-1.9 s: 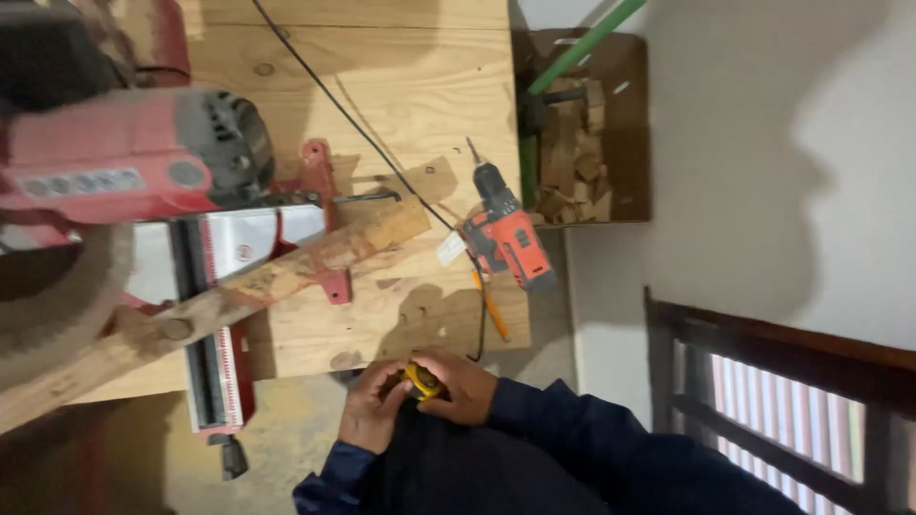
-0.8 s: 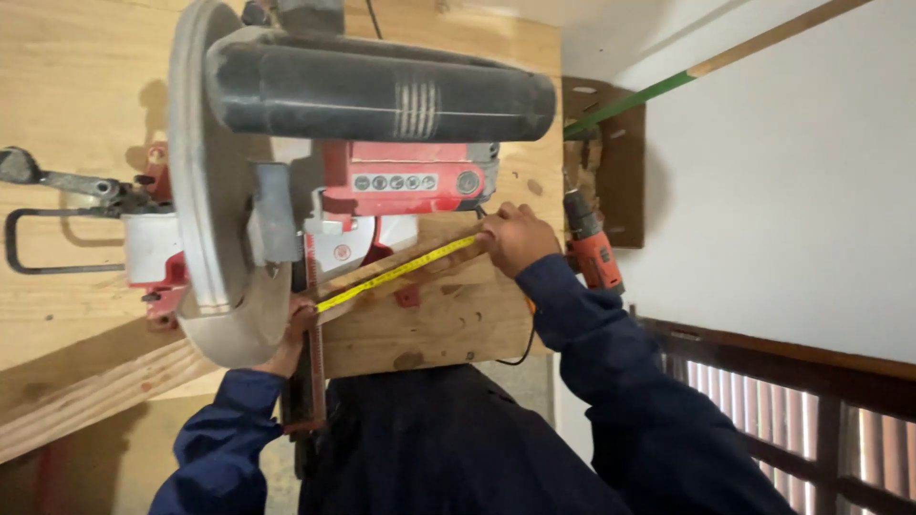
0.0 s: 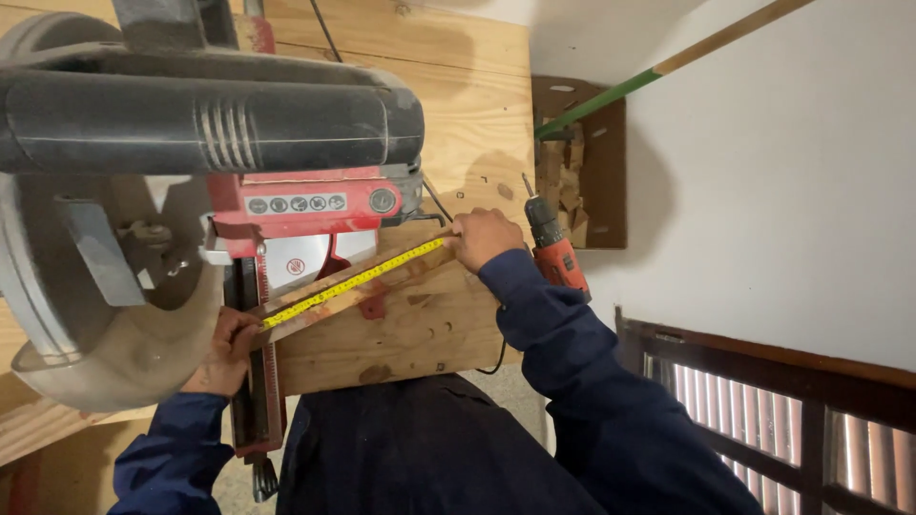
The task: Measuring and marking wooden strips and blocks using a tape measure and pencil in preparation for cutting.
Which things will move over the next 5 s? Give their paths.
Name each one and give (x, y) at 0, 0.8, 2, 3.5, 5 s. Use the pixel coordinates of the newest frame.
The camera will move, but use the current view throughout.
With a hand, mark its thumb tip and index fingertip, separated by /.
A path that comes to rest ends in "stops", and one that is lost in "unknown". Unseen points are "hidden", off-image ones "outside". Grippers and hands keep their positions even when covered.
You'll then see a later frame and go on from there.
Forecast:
yellow tape measure: (452, 239) (455, 247) (455, 246) (446, 268) hidden
left hand: (257, 320)/(256, 317) (260, 322)/(256, 318) (246, 362)/(232, 359) (271, 332)/(271, 331) (316, 366)/(291, 349)
right hand: (447, 238)/(458, 234) (449, 242)/(467, 237) (443, 242)/(470, 239) (443, 274)/(459, 267) (441, 337)/(445, 332)

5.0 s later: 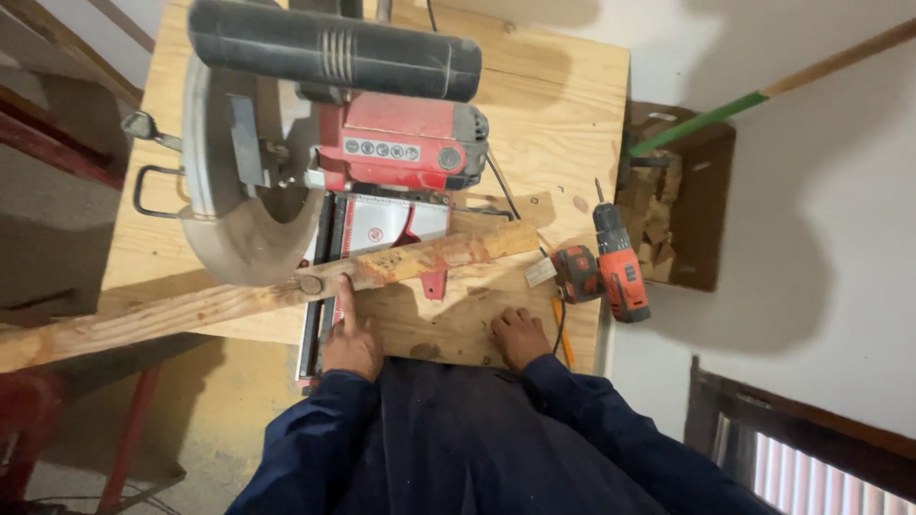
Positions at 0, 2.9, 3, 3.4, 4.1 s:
left hand: (378, 327)/(361, 307) outside outside outside outside

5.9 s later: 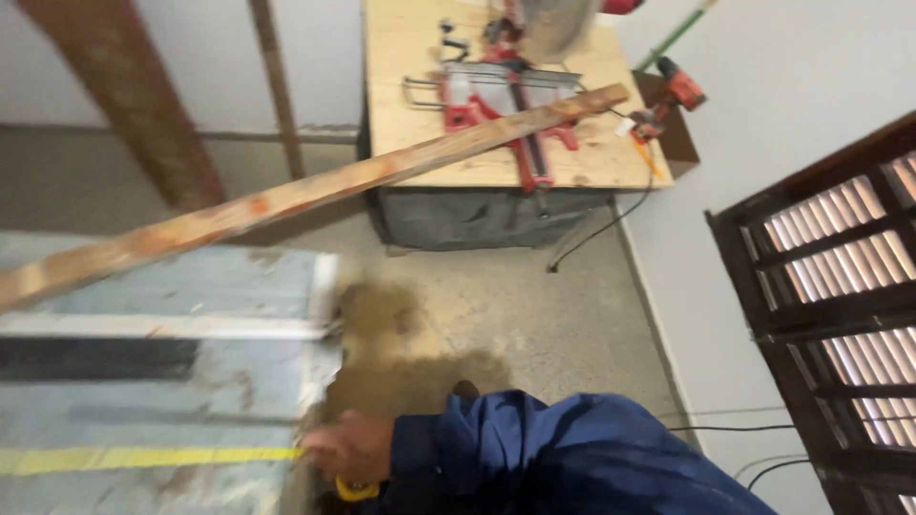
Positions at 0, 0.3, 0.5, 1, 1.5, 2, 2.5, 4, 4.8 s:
yellow tape measure: (355, 486) (506, 341) (561, 294) (600, 239) (603, 216) (594, 194) (586, 175) hidden hidden
long paint-stained wooden strip: (258, 209) (258, 209) (258, 209) (258, 209) (258, 209) (391, 157) (358, 172) (376, 185) (329, 179)
right hand: (309, 457)/(310, 458) (492, 304)/(490, 312) (558, 258)/(551, 253) (604, 203)/(598, 208) (593, 187)/(588, 199) (573, 174)/(575, 188) (567, 152)/(565, 161) (546, 123)/(538, 108) (529, 125)/(530, 109)

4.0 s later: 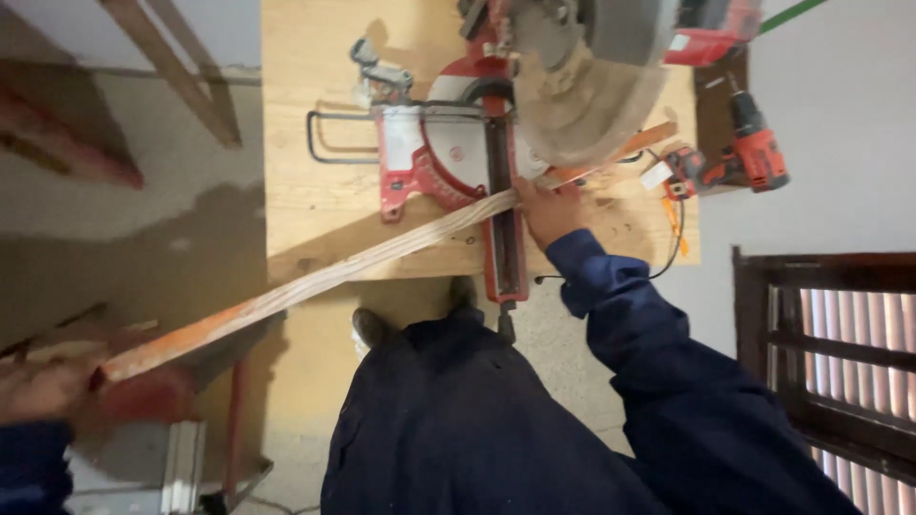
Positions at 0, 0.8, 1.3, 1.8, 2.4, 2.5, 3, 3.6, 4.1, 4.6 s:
long paint-stained wooden strip: (250, 310) (154, 344) (183, 326) (158, 332) (166, 333) (160, 338) (172, 332) (267, 296) (241, 302) (152, 344)
left hand: (105, 393)/(112, 359) (69, 396)/(20, 362) (209, 370)/(189, 346) (236, 323)/(192, 289) (273, 343)/(250, 312) (254, 349)/(217, 321) (203, 382)/(180, 377) (258, 330)/(214, 290) (255, 321)/(226, 282) (261, 323)/(228, 291)
right hand: (525, 203)/(515, 179) (495, 211)/(504, 175) (510, 208)/(506, 170) (504, 207)/(501, 172) (491, 209)/(495, 170) (490, 210)/(495, 169) (500, 207)/(505, 173) (495, 212)/(501, 170) (501, 209)/(500, 174) (493, 219)/(499, 180)

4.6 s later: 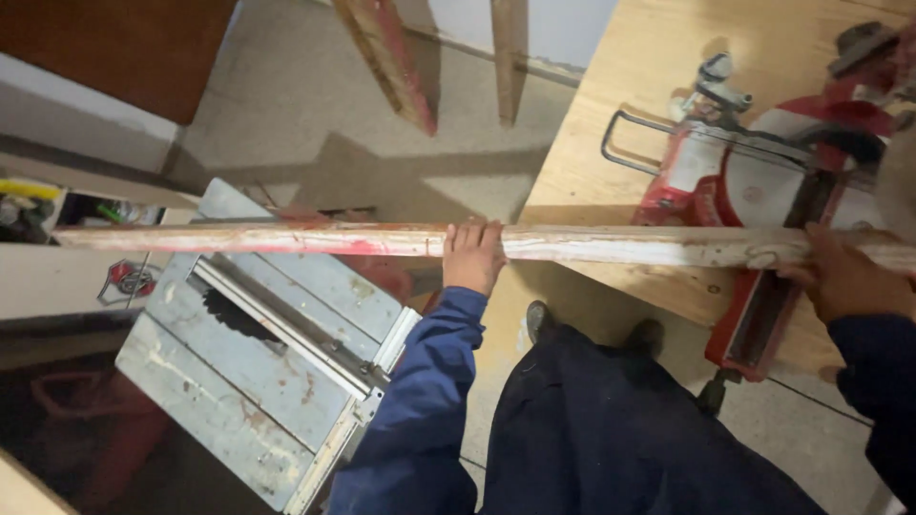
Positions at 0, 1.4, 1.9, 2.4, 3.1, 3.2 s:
long paint-stained wooden strip: (429, 240) (442, 237) (449, 235) (513, 241) (543, 235) (522, 243)
left hand: (503, 262)/(496, 225) (507, 245)/(499, 231) (503, 238)/(500, 221) (500, 242)/(504, 228) (506, 246)/(518, 213) (521, 252)/(536, 219)
right hand: (779, 268)/(809, 229) (790, 257)/(811, 266) unknown

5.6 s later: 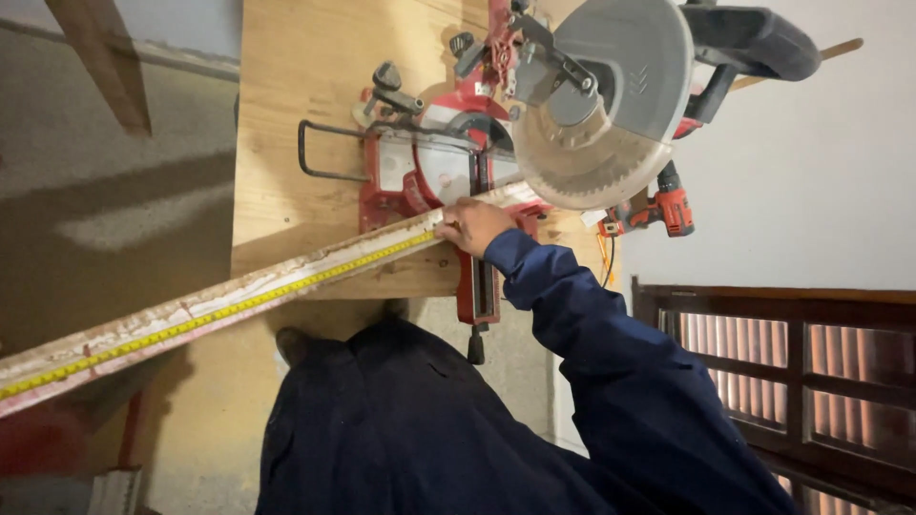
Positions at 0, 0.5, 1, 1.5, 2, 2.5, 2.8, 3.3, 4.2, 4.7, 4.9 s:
yellow tape measure: (441, 233) (443, 231) (470, 255) (462, 381) (521, 339) (537, 286) (526, 230) hidden hidden hidden hidden
long paint-stained wooden strip: (229, 300) (229, 300) (229, 300) (229, 300) (255, 274) (87, 334) (83, 349) (108, 358) (123, 342) (128, 355) (135, 354)
right hand: (437, 232)/(450, 226) (440, 229)/(451, 224) (439, 246)/(454, 235) (426, 369)/(438, 377) (524, 306)/(513, 317) (532, 257)/(532, 270) (505, 226)/(535, 236) (500, 227)/(494, 208) (507, 224)/(505, 207) (506, 250)/(519, 245) (510, 258)/(509, 232)

